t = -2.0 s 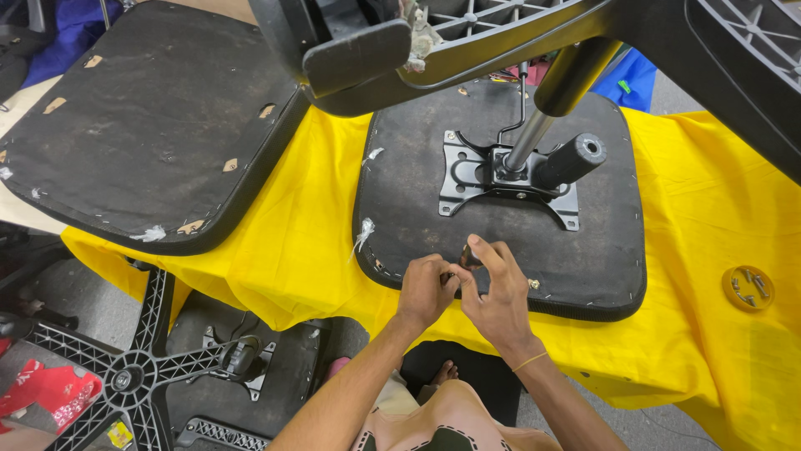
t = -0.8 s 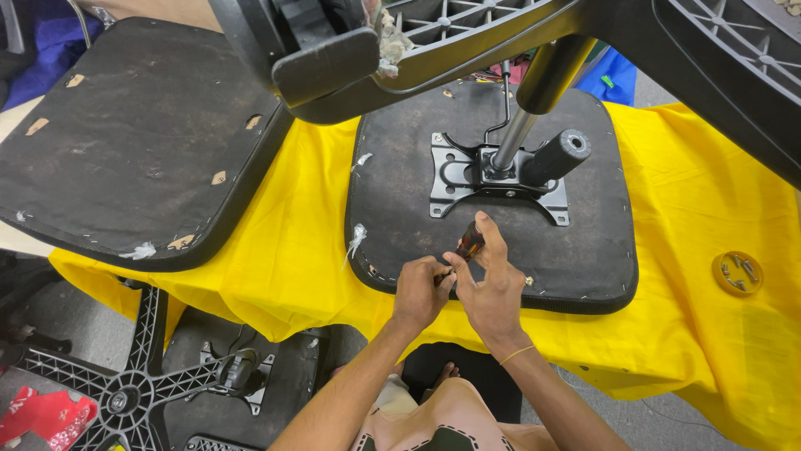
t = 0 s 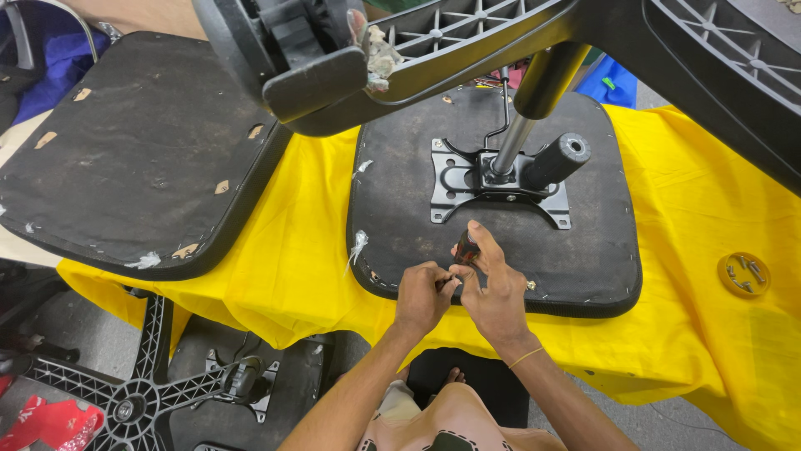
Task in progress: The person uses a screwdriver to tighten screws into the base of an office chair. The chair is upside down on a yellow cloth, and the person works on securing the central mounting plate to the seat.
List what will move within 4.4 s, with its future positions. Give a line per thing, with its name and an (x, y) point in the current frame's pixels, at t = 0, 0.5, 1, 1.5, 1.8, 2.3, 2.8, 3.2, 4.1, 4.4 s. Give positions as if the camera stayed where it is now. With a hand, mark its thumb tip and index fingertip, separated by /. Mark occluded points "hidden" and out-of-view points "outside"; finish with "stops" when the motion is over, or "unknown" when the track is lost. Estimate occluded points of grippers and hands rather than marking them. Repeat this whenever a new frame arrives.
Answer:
red and black screwdriver: (463, 253) (463, 250) (457, 254) (457, 254) (458, 253) (457, 262) (461, 256) (470, 265) (437, 257) (441, 261)
left hand: (457, 282)/(449, 281) (450, 284)/(443, 285) (455, 287)/(445, 282) (452, 286)/(444, 283) (454, 287)/(447, 283) (454, 286)/(446, 285) (455, 285)/(448, 283) (454, 283)/(446, 283) (450, 287)/(445, 297) (444, 284)/(439, 286)
right hand: (467, 268)/(473, 224) (451, 258)/(468, 225) (446, 254)/(452, 223) (445, 256)/(452, 228) (448, 260)/(441, 222) (447, 272)/(453, 242) (446, 260)/(459, 242) (452, 283)/(458, 292) (422, 250)/(425, 276) (426, 251)/(419, 273)

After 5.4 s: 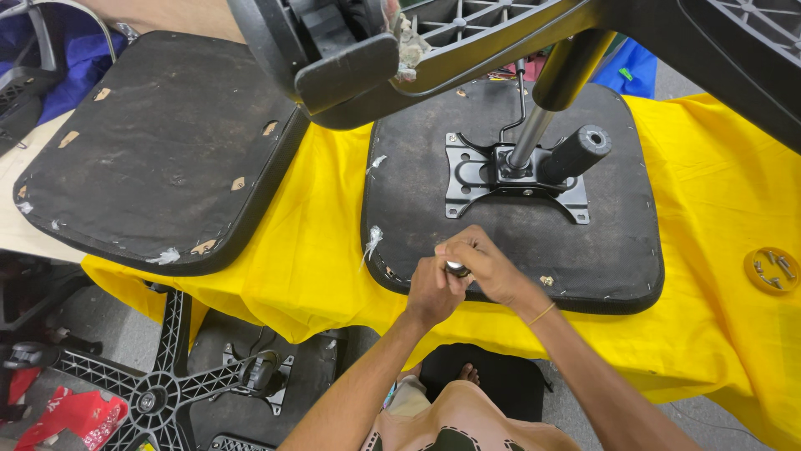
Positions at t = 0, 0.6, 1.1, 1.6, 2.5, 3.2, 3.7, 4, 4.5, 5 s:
red and black screwdriver: (454, 268) (496, 234) (486, 238) (479, 238) (510, 301) (508, 284) (515, 295) (563, 262) (638, 155) (566, 112)
left hand: (467, 275)/(458, 270) (471, 280)/(466, 275) (474, 280)/(464, 276) (471, 280)/(462, 277) (469, 279)/(464, 275) (475, 279)/(464, 277) (472, 275)/(465, 274) (474, 275)/(464, 276) (439, 236)/(431, 217) (341, 72)/(287, 33)
right hand: (444, 251)/(450, 279) (513, 205)/(489, 236) (472, 216)/(472, 250) (464, 214)/(461, 250) (502, 297)/(485, 288) (514, 275)/(485, 274) (524, 315)/(498, 286) (581, 310)/(567, 258) (656, 215)/(674, 163) (519, 135)/(505, 83)

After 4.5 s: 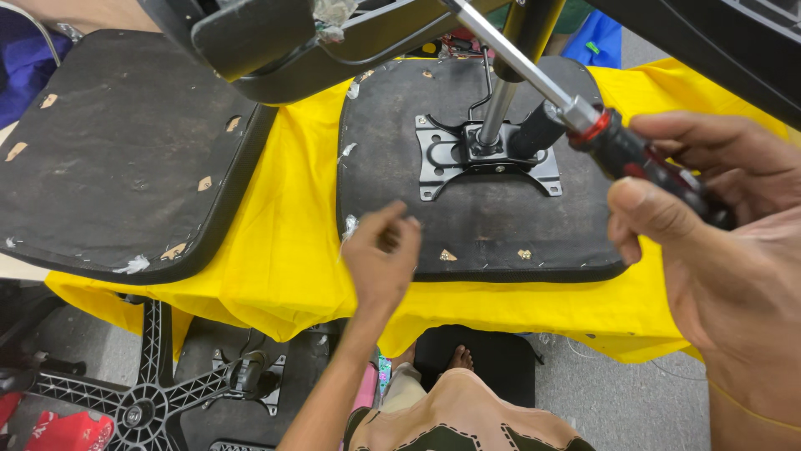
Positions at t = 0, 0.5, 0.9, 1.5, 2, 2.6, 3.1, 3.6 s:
red and black screwdriver: (601, 130) (515, 85) (426, 26) (517, 171) (530, 249) (486, 241) (530, 255) (658, 264)
left hand: (416, 223)/(406, 205) (268, 51)/(203, 9) (294, 47)/(246, 8) (310, 94)/(190, 7) (440, 267)/(421, 211) (436, 294)/(440, 230) (466, 335)/(468, 328) (582, 98)/(541, 47)
right hand: (620, 191)/(638, 137) (467, 113)/(453, 58) (335, 11)/(370, 18) (482, 186)/(495, 192) (522, 279)/(518, 250) (482, 277)/(466, 249) (520, 289)/(509, 259) (625, 271)/(633, 256)

